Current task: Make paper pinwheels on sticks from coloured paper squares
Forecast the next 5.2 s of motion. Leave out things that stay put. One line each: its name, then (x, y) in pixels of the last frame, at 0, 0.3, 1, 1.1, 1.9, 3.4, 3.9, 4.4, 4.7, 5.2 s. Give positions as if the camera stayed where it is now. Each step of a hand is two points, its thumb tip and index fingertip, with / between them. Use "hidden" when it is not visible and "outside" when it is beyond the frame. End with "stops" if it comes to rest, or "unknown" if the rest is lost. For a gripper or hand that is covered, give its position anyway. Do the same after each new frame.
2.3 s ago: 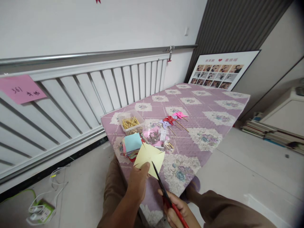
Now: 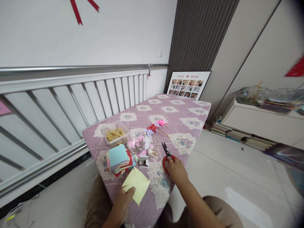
yellow paper square: hidden (136, 183) (136, 172) (138, 172) (140, 173) (140, 175) (140, 174) (142, 181) stops

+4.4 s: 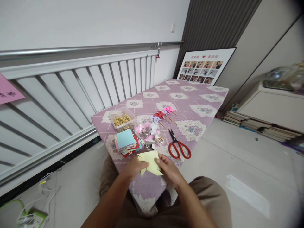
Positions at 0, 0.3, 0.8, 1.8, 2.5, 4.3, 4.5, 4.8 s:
yellow paper square: (149, 162) (151, 164) (150, 163) (149, 157) (145, 156) (147, 157) (147, 157) (149, 160)
right hand: (156, 158)/(154, 155) (149, 163)/(147, 158) (148, 162)/(148, 160) (151, 156)/(150, 155) (153, 168)/(150, 161) (153, 162)/(154, 168) (153, 162)/(154, 165) (162, 157)/(163, 152)

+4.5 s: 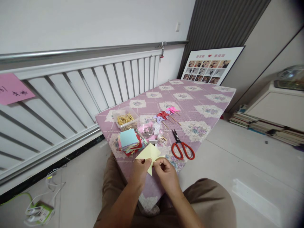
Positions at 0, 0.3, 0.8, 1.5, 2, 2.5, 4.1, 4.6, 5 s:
yellow paper square: (150, 156) (152, 159) (156, 164) (158, 155) (158, 156) (156, 156) (153, 153) stops
right hand: (155, 162)/(157, 164) (165, 157)/(165, 152) (153, 167)/(151, 163) (158, 158)/(156, 155) (156, 158)/(155, 154) (155, 159)/(154, 155) (155, 161)/(157, 167) stops

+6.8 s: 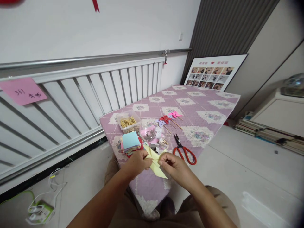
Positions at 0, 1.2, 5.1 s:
right hand: (159, 162)/(162, 167) (156, 160)/(156, 148) (160, 163)/(159, 165)

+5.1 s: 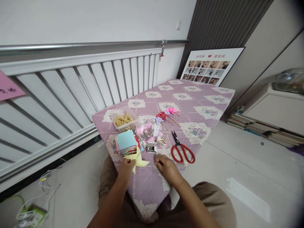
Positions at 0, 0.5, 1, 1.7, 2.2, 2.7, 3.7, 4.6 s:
yellow paper square: hidden hidden (145, 160) (149, 161) (150, 162) (151, 162) (154, 164) (157, 169)
right hand: (158, 163)/(157, 165) (157, 162)/(156, 165) (158, 164)/(159, 166) (155, 170)/(153, 173) (155, 170)/(153, 173) (156, 170)/(156, 176) (157, 169)/(163, 159) (155, 171)/(153, 166)

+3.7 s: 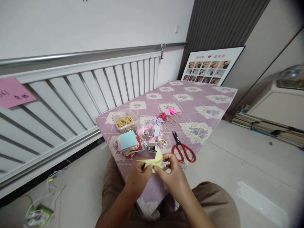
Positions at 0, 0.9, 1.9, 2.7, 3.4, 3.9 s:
yellow paper square: (153, 161) (156, 167) (156, 169) (156, 169) stops
right hand: (156, 166)/(162, 157) (154, 167)/(152, 164) (153, 171)/(151, 168) (155, 170)/(152, 168) stops

